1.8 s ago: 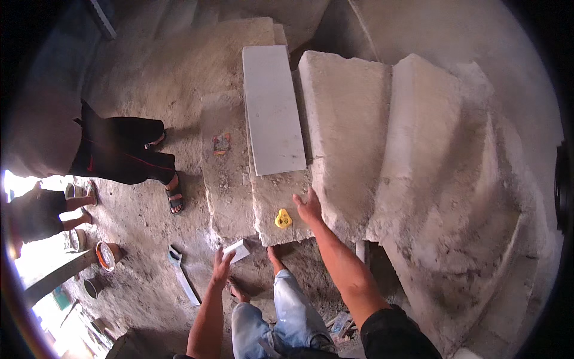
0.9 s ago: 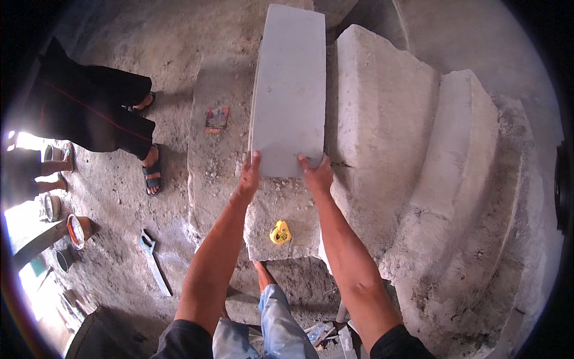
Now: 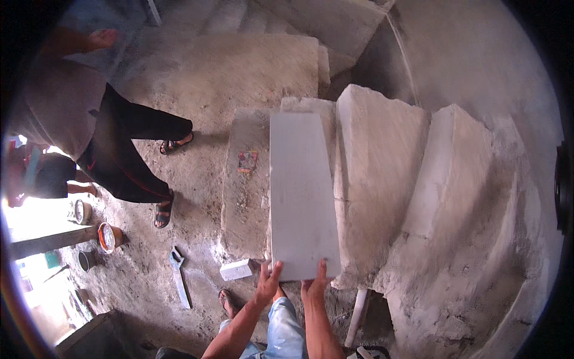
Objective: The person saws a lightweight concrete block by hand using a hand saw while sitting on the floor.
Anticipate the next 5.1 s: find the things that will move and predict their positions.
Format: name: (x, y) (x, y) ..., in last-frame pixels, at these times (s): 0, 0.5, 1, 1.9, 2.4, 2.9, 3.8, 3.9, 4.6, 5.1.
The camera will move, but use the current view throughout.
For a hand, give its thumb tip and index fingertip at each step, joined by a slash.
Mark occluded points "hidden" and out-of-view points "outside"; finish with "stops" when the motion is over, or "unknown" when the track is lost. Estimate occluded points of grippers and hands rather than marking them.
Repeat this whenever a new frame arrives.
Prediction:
large grey concrete block: (302, 196) (299, 229) (265, 284) outside (216, 352) (213, 320) (211, 300) stops
small concrete block offcut: (236, 269) (236, 269) (236, 269) (236, 269) (236, 269) (236, 269) (236, 269) (236, 269) (240, 274) (228, 281)
left hand: (278, 265)/(273, 258) (296, 218)/(296, 219) (267, 281)/(273, 277) outside/(234, 356) (229, 351)/(232, 343) (225, 323)/(226, 315) (218, 308)/(219, 300) (218, 308)/(220, 301) (231, 292)/(235, 286) (238, 290)/(231, 284)
right hand: (323, 263)/(326, 258) (340, 291)/(341, 282) (346, 319)/(348, 307) outside/(262, 340) (228, 335)/(232, 320) (216, 293)/(217, 277) (210, 276)/(207, 258) (214, 277)/(209, 259) (240, 277)/(241, 262) (232, 277)/(230, 277)

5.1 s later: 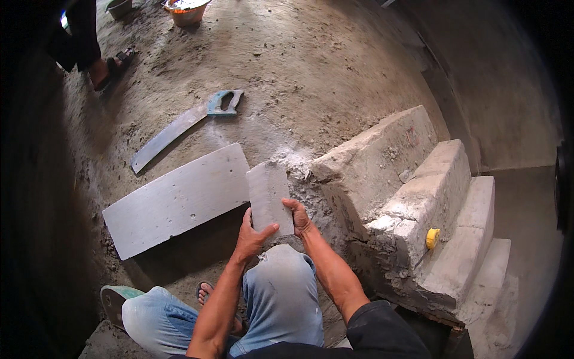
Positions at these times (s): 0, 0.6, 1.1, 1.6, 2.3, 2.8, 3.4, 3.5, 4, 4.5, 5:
small concrete block offcut: (270, 199) (252, 181) (236, 167) (245, 170) (242, 171) (241, 173) (240, 171) (245, 175) (241, 173) stops
left hand: (275, 225)/(252, 207) (244, 209)/(238, 202) (225, 211)/(216, 201) (226, 189)/(222, 185) (221, 188)/(220, 183) (221, 188)/(212, 185) (219, 193)/(215, 188) (220, 192)/(216, 189) (217, 191)/(205, 190) (222, 180)/(209, 181) (218, 196)/(191, 184)
right hand: (281, 199)/(265, 198) (256, 186)/(266, 167) (220, 186)/(252, 158) (229, 205)/(252, 178) (227, 206)/(249, 178) (234, 210)/(249, 186) (234, 213)/(248, 185) (235, 214)/(249, 185) (237, 219)/(248, 183) (252, 170)/(239, 172) (257, 145)/(253, 149)

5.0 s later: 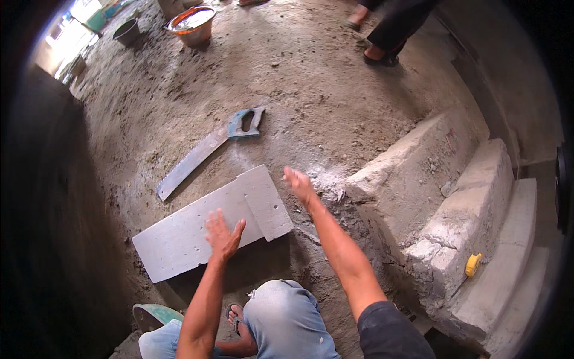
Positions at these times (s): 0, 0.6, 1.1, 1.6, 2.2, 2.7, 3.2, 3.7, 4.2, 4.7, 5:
hand saw with blue handle: (209, 146) (208, 148) (202, 144) (255, 196) (281, 263) (281, 261) (282, 268) (283, 263) stops
left hand: (247, 224)/(220, 211) (246, 250)/(214, 222) (243, 249)/(213, 221) (202, 252)/(192, 243) (277, 207)/(276, 195) (287, 222)/(272, 201) (287, 226)/(274, 200) (280, 223)/(276, 200) (266, 218)/(276, 199) (270, 214)/(273, 203) (264, 218)/(275, 201)
right hand: (286, 168)/(284, 170) (257, 137)/(254, 124) (238, 144)/(243, 134) (298, 263)/(305, 251) (322, 311)/(333, 304) (305, 311)/(313, 307) (300, 324)/(306, 320) (302, 319)/(304, 312) (296, 313)/(303, 309) stops

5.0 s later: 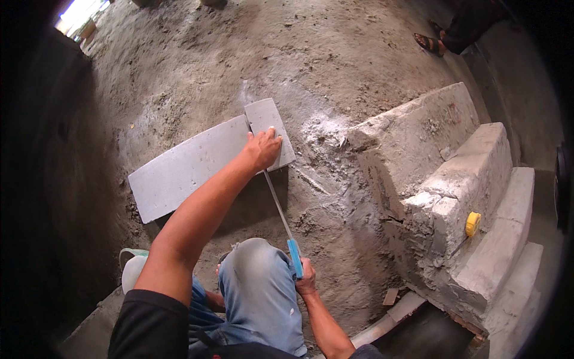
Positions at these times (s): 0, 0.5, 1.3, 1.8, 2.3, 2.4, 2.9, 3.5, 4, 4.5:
small concrete block offcut: (269, 132) (269, 132) (269, 132) (269, 132) (269, 132) (269, 132) (287, 114) (307, 99) stops
hand saw with blue handle: (279, 206) (275, 199) (277, 203) (273, 198) (336, 269) (337, 262) (336, 265) (340, 261) (335, 220) (267, 150)
left hand: (266, 153)/(278, 139) (263, 153)/(276, 138) (263, 150)/(275, 137) (264, 150)/(275, 136) (264, 165)/(284, 139) (262, 161)/(287, 140) (273, 133)/(306, 122) (273, 174)/(294, 149) (220, 196)/(220, 165) (224, 192)/(217, 160)
right hand: (289, 262)/(297, 259) (286, 256)/(294, 253) (288, 261)/(294, 260) (290, 259)/(295, 260) (325, 317)/(331, 324) (326, 316)/(331, 324) (326, 318)/(331, 324) (330, 321)/(332, 327) (338, 289)/(344, 298) (282, 201)/(289, 206)

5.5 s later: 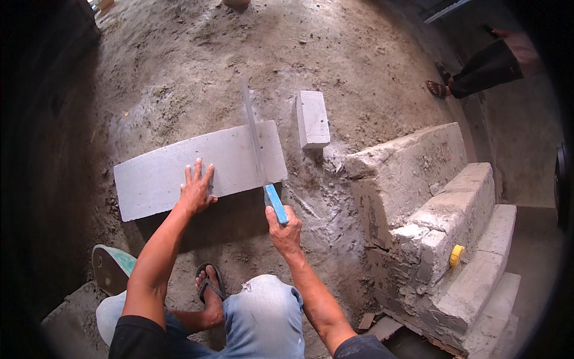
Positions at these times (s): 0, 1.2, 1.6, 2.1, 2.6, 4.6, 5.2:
hand saw with blue handle: (261, 162) (263, 153) (260, 160) (258, 158) (261, 164) (263, 172) (261, 181)
left hand: (213, 202)/(212, 167) (213, 201)/(213, 165) (213, 204)/(210, 170) (215, 205)/(211, 169) (211, 202)/(211, 167) (231, 195)/(221, 164) (231, 195)/(221, 162)
right hand: (269, 208)/(277, 213) (271, 205)/(282, 193) (266, 215)/(276, 203) (267, 211)/(276, 200) (272, 215)/(282, 202) (274, 225)/(282, 212) (274, 238)/(283, 224)

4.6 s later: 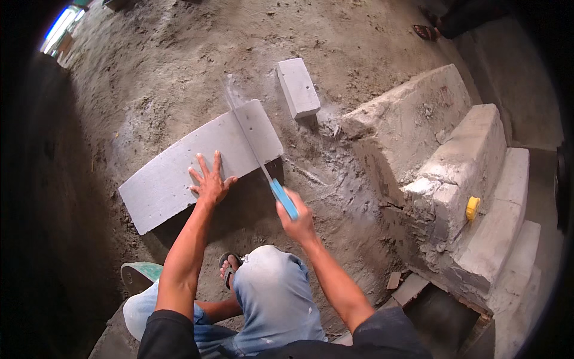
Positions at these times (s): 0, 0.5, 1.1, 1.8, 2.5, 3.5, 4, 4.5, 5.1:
hand saw with blue handle: (257, 154) (258, 163) (257, 151) (258, 160) (253, 147) (260, 162) (254, 150) (262, 168) (266, 175)
right hand: (279, 204)/(285, 189) (283, 217)/(288, 200) (280, 205)/(285, 189) (285, 215)/(290, 199) (279, 205)/(285, 190) (287, 224)/(294, 209) (278, 204)/(285, 189) (286, 223)/(292, 208) (286, 222)/(291, 209)

